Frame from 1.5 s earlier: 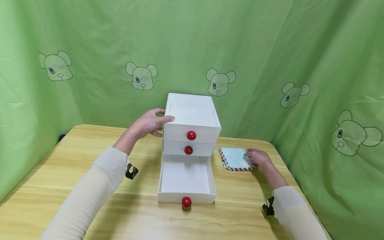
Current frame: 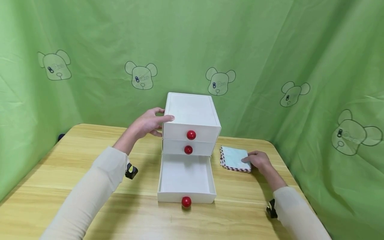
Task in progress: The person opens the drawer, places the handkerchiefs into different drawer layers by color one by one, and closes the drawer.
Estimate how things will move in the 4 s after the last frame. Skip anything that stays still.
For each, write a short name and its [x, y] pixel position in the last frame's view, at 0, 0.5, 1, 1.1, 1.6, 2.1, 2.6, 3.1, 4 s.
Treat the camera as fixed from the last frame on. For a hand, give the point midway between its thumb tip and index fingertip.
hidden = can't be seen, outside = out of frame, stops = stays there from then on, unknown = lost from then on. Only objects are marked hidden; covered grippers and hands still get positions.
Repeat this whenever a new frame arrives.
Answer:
folded light blue handkerchief with checkered edge: [235, 159] [234, 158] [234, 158] [234, 158] [234, 158] [230, 157] [227, 161] [215, 162] [197, 167]
right hand: [254, 157] [253, 156] [252, 153] [252, 152] [249, 148] [246, 147] [241, 149] [231, 151] [213, 156]

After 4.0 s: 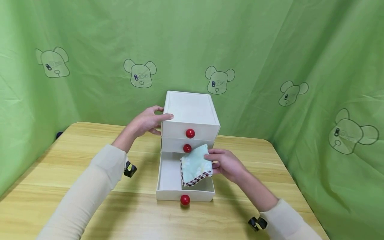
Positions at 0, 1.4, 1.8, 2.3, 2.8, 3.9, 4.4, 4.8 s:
folded light blue handkerchief with checkered edge: [196, 165] [184, 171] [183, 172] [183, 173] [183, 173] [185, 171] stops
right hand: [212, 155] [204, 163] [206, 163] [206, 163] [206, 163] [196, 205] [194, 208] [191, 202]

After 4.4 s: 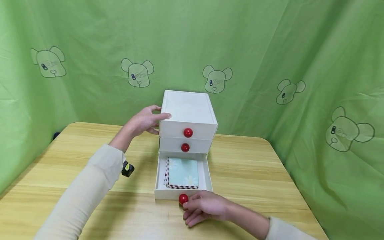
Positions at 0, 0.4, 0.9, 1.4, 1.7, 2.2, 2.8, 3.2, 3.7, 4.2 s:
white drawer with red knob: [184, 181] [184, 181] [183, 178] [183, 174] [183, 171] [184, 166] [184, 160] [183, 157] stops
right hand: [192, 206] [190, 201] [189, 197] [189, 190] [189, 184] [190, 175] [190, 165] [190, 161] stops

